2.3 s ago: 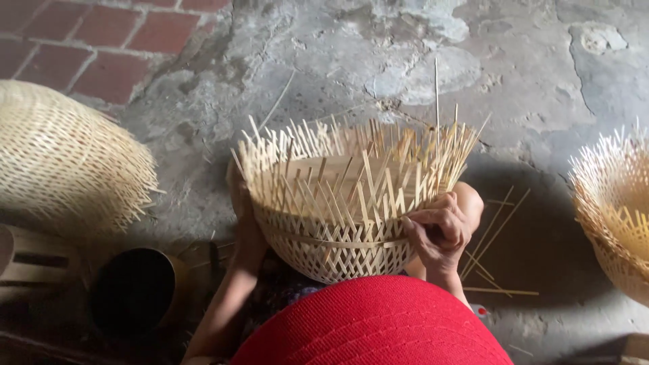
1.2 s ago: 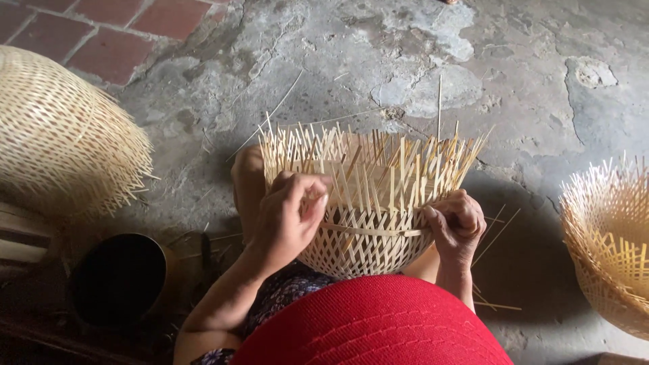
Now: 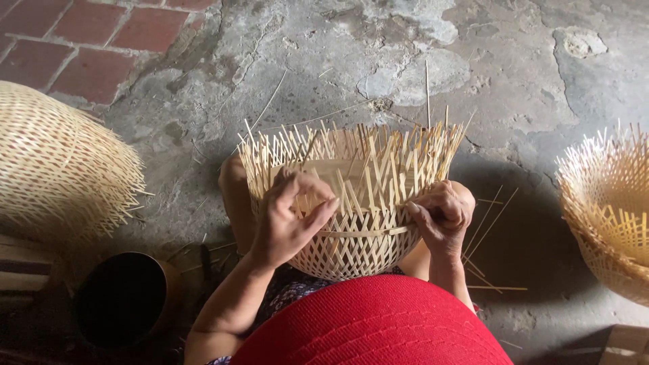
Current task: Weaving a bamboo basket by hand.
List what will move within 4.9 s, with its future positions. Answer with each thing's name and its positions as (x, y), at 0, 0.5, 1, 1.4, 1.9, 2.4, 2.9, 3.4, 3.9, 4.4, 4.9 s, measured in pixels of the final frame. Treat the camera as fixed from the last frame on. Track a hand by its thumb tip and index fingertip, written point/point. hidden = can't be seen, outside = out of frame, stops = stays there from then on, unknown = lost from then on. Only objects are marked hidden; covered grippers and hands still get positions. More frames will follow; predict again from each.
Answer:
partly woven bamboo basket: (345, 201) (349, 200) (352, 198) (348, 195) (348, 195) (352, 195) (359, 192) (355, 191) (353, 189) (353, 191) (337, 184)
left hand: (336, 199)/(330, 189) (345, 199)/(336, 181) (364, 198)/(349, 162) (359, 194)/(353, 175) (365, 194)/(363, 173) (371, 191)/(371, 175) (383, 204)/(383, 177) (375, 200)/(377, 167) (377, 197)/(380, 160) (378, 200)/(388, 170) (309, 205)/(295, 182)
right hand: (409, 201)/(419, 207) (408, 200)/(419, 205) (404, 202)/(419, 206) (405, 200)/(419, 206) (401, 203)/(413, 204) (397, 204)/(410, 205) (399, 201)/(412, 205) (400, 202)/(412, 207) (395, 205)/(411, 208) (398, 202)/(410, 205) (399, 200)/(414, 200)

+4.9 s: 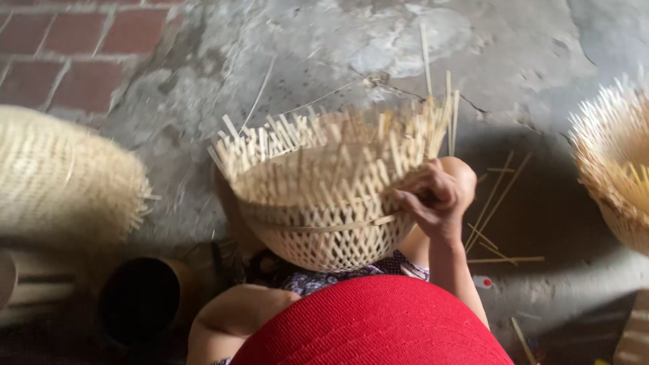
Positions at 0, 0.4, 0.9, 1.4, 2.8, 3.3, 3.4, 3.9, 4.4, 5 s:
partly woven bamboo basket: (324, 189) (316, 197) (328, 193) (334, 201) (325, 215) (324, 220) (325, 223) (325, 218) stops
long thin bamboo weaving strip: hidden hidden (501, 179) (522, 205) (517, 268) (503, 274) (473, 277) (507, 317) (484, 207) (447, 174)
left hand: (298, 213)/(276, 195) (238, 222)/(215, 202) (233, 194)/(248, 172) (250, 194)/(259, 192) (352, 234)/(337, 230) (344, 230)/(334, 229) (345, 233)/(314, 220) (349, 231)/(333, 229) (346, 222)/(339, 218) (338, 235)/(335, 224)
right hand: (392, 195)/(408, 194) (382, 197)/(395, 199) (441, 165)/(428, 188) (438, 211)/(448, 179) (355, 226)/(358, 179) (351, 225)/(368, 210) (346, 224)/(353, 189) (352, 231)/(355, 217) (368, 214)/(400, 191) (394, 205)/(416, 207)

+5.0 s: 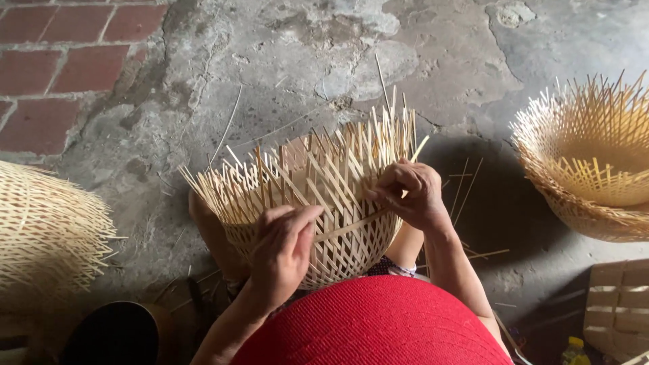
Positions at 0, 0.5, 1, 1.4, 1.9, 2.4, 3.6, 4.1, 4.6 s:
left hand: (318, 222)/(315, 210) (322, 271)/(302, 238) (280, 334)/(306, 232) (284, 328)/(300, 227) (280, 325)/(297, 224) (298, 199)/(291, 187) (305, 202)/(292, 204) (316, 197)/(299, 183) (334, 191)/(299, 153)

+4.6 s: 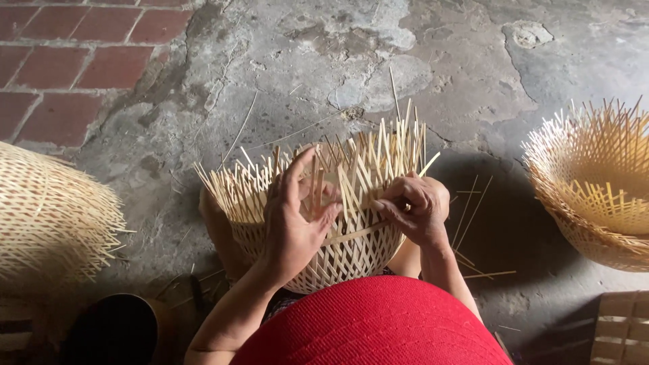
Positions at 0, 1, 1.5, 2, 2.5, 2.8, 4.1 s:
long thin bamboo weaving strip: (424, 170) (425, 169) (483, 200) (506, 228) (424, 195) (451, 173) (375, 208)
left hand: (342, 200)/(310, 160) (344, 216)/(330, 201) (359, 218)/(353, 208) (357, 217)/(350, 214) (352, 207)/(347, 208) (352, 210)/(347, 208) (226, 229)/(216, 215)
right hand: (375, 202)/(388, 204) (369, 200)/(384, 201) (406, 198)/(411, 195) (358, 209)/(359, 185) (368, 217)/(371, 214) (386, 196)/(394, 190) (362, 217)/(383, 218)

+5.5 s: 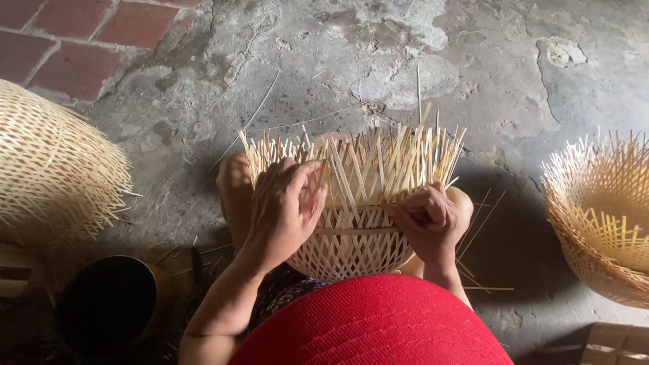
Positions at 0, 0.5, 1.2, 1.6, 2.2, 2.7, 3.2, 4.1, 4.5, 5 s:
partly woven bamboo basket: (348, 205) (345, 207) (344, 202) (349, 200) (348, 198) (350, 193) (354, 189) stops
long thin bamboo weaving strip: (401, 197) (400, 198) (441, 185) (446, 187) (456, 202) (479, 250) (476, 223) (475, 224) (470, 225) (479, 235)
left hand: (322, 189)/(313, 169) (324, 192)/(317, 184) (338, 193)/(332, 179) (353, 197)/(348, 186) (359, 217)/(360, 201) (366, 211)/(364, 207) (366, 212)/(365, 201) (366, 211)/(368, 199) (361, 213)/(361, 202) (362, 208)/(363, 202)
right hand: (387, 205)/(405, 213) (383, 206)/(405, 214) (381, 205)/(405, 211) (384, 203)/(406, 209) (388, 209)/(404, 206) (407, 198)/(411, 180) (422, 191)/(428, 186) (417, 191)/(419, 174) (401, 187)/(406, 176) (397, 190)/(401, 172)

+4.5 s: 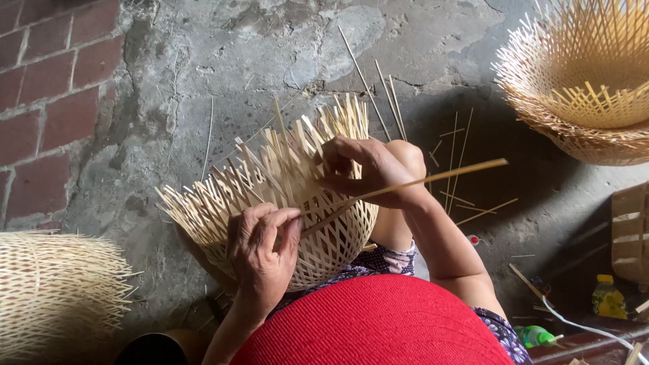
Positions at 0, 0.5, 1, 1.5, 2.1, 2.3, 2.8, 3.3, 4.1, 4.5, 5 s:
partly woven bamboo basket: (282, 203) (276, 207) (274, 207) (275, 208) (275, 214) stops
long thin bamboo weaving strip: (406, 185) (414, 193) (403, 186) (408, 191) (404, 189) (405, 193) (422, 212) (419, 207) (418, 204) (418, 208) (421, 224)
right hand: (320, 181)/(321, 168) (316, 187)/(312, 168) (319, 200)/(317, 192) (315, 203)/(307, 177) (315, 200)/(321, 183) (313, 207)/(311, 193) (313, 210)/(308, 188) (312, 214)/(303, 195) (301, 203)/(298, 167) (310, 210)/(303, 187) (307, 219)/(294, 196)

